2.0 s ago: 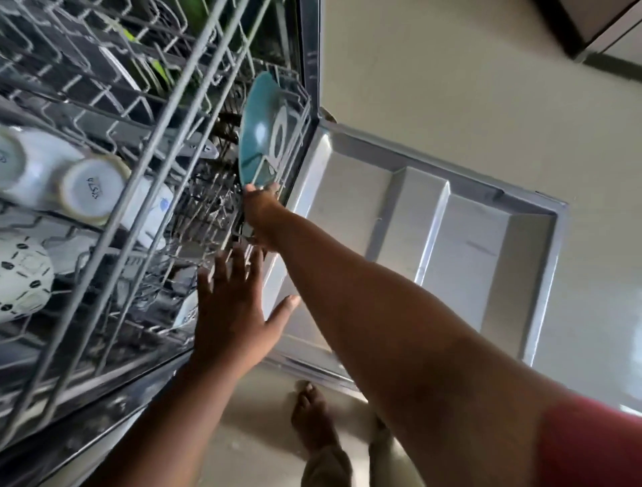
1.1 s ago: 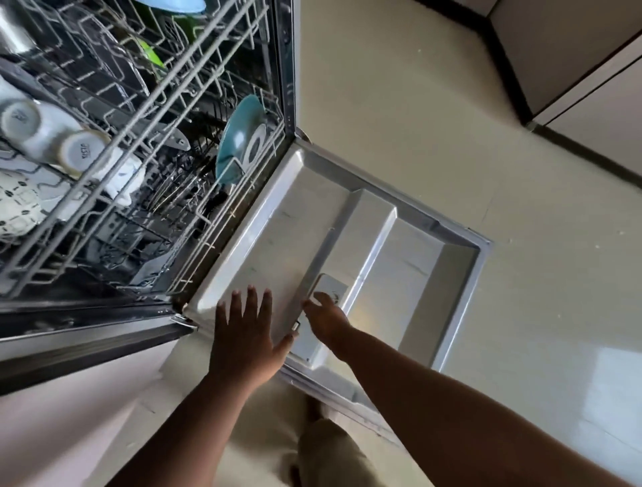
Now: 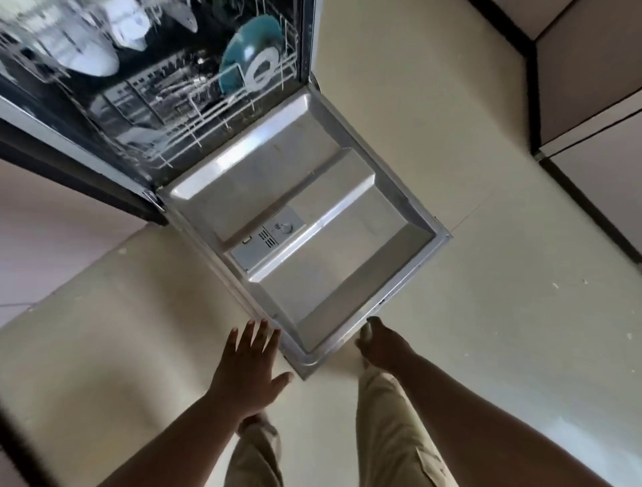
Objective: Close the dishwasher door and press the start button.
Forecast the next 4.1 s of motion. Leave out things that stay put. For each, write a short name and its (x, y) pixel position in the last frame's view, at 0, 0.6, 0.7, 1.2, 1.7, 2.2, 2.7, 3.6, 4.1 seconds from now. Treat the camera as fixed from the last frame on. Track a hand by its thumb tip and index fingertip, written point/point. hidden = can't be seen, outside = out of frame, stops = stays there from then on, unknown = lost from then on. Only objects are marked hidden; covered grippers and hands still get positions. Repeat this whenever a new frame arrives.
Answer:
stainless steel dishwasher door: (306, 226) (305, 226) (302, 224) (305, 225) (309, 225) (323, 191) (286, 59) outside outside
left hand: (289, 379)/(265, 355) (318, 329)/(324, 347) (319, 332)/(322, 348) (313, 341)/(313, 341) (296, 363)/(301, 357) (241, 371)/(254, 363) (231, 207)/(51, 205) outside outside
right hand: (356, 337)/(369, 320) (399, 278)/(399, 290) (396, 271)/(398, 284) (389, 270)/(391, 274) (409, 255)/(400, 268) (460, 176)/(440, 195) outside/(420, 6) outside outside

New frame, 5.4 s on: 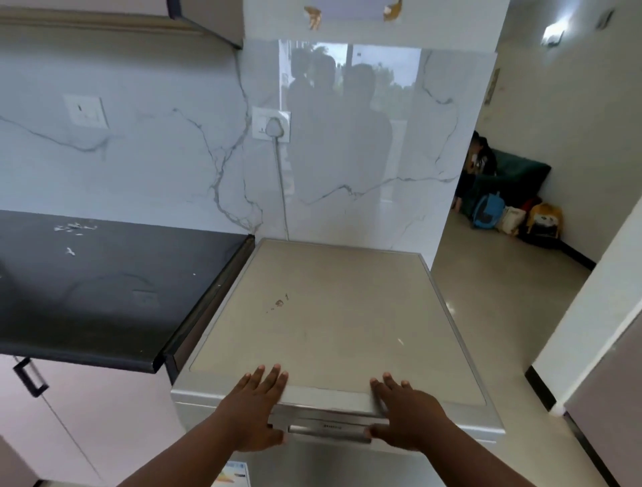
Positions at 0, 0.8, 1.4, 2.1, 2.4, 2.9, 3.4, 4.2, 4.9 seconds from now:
left hand: (293, 428)/(288, 366) (234, 239)/(233, 204) (232, 165)/(226, 144) (238, 179)/(233, 154) (235, 187)/(228, 164) (223, 256)/(220, 224) (209, 348)/(204, 306) (162, 460)/(163, 394) (188, 436)/(183, 369)
right hand: (364, 428)/(371, 373) (270, 261)/(281, 233) (244, 163)/(251, 132) (263, 163)/(262, 131) (256, 161)/(258, 134) (261, 249)/(264, 217) (231, 349)/(243, 308) (213, 453)/(239, 394) (205, 420)/(242, 373)

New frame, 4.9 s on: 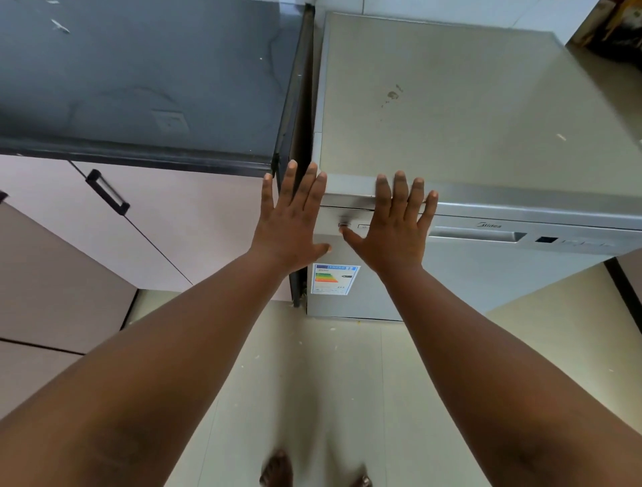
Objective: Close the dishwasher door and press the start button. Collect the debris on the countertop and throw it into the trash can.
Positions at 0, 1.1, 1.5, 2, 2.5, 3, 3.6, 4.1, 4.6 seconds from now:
left hand: (333, 241)/(319, 170) (338, 245)/(318, 172) (346, 251)/(321, 169) (356, 249)/(349, 166) (358, 248)/(347, 174) (360, 252)/(349, 168) (356, 263)/(337, 184) (203, 247)/(130, 148) outside
right hand: (344, 226)/(387, 174) (359, 241)/(386, 181) (421, 256)/(449, 191) (404, 249)/(450, 188) (390, 222)/(448, 188) (402, 249)/(444, 199) (414, 246)/(439, 183) (292, 219)/(307, 128) outside

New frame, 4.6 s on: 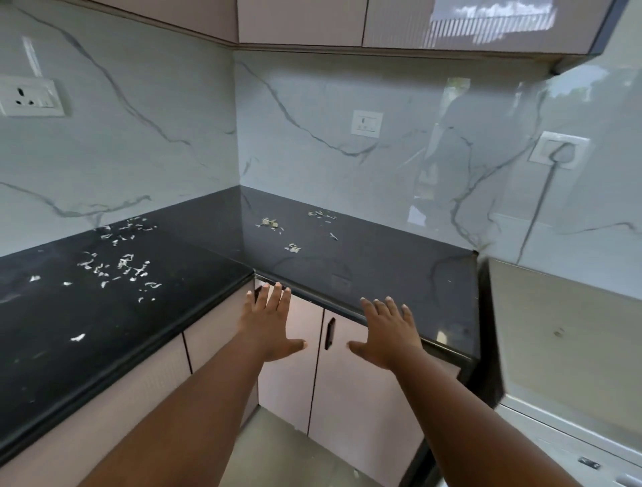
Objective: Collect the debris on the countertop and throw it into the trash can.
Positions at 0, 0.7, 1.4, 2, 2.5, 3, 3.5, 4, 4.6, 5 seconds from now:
pile of garlic peels: (286, 231) (286, 231) (286, 231) (286, 231) (286, 231) (312, 214) (314, 220) (301, 230) (298, 242) (298, 242)
left hand: (306, 336)/(285, 282) (284, 275)/(265, 244) (278, 227)/(260, 211) (292, 220)/(280, 211) (320, 214)/(313, 207) (324, 202)/(324, 202) (319, 209)/(319, 210) (305, 222)/(307, 224) (284, 207)/(289, 217) (302, 245)/(296, 225)
right hand: (348, 338)/(364, 291) (315, 281)/(334, 258) (282, 247)/(306, 231) (302, 223)/(326, 220) (315, 218)/(329, 213) (315, 211)/(318, 204) (311, 215)/(311, 212) (295, 237)/(300, 222) (308, 226)/(315, 222) (310, 223)/(321, 219)

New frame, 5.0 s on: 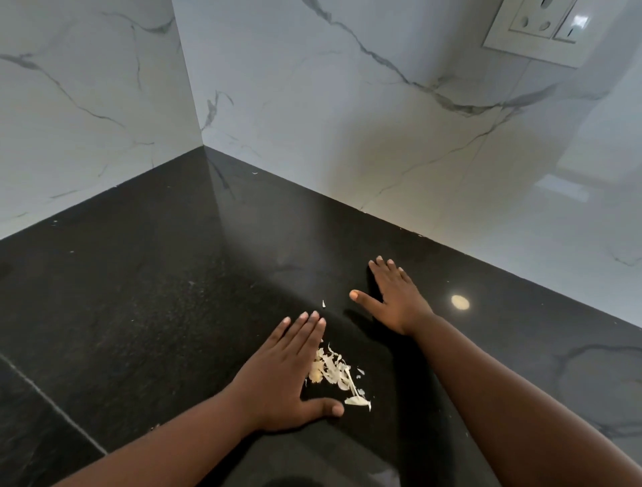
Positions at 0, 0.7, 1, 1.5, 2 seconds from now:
pile of garlic peels: (333, 372) (338, 361) (332, 363) (323, 367) (314, 427)
left hand: (345, 407)/(323, 314) (342, 327)/(330, 287) (346, 335)/(340, 301) (342, 374)/(326, 317) outside/(318, 374)
right hand: (352, 293)/(371, 260) (345, 391)/(365, 327) (293, 393)/(324, 313) (307, 379)/(309, 322) (292, 460)/(296, 377)

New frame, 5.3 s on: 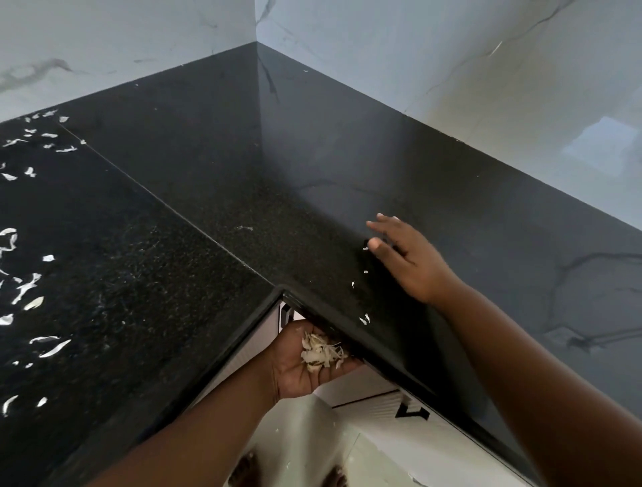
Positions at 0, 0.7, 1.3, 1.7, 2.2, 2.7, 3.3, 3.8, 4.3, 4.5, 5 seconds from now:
pile of garlic peels: (321, 350) (316, 350) (311, 350) (292, 388) outside outside outside outside hidden hidden hidden
left hand: (340, 327)/(366, 331) (315, 305)/(345, 320) (318, 331)/(350, 337) (286, 385)/(314, 379) outside outside outside outside outside outside outside
right hand: (370, 241)/(364, 229) (296, 354)/(304, 312) (344, 357)/(322, 350) (323, 368)/(309, 366) outside outside outside outside outside outside outside/(91, 362)

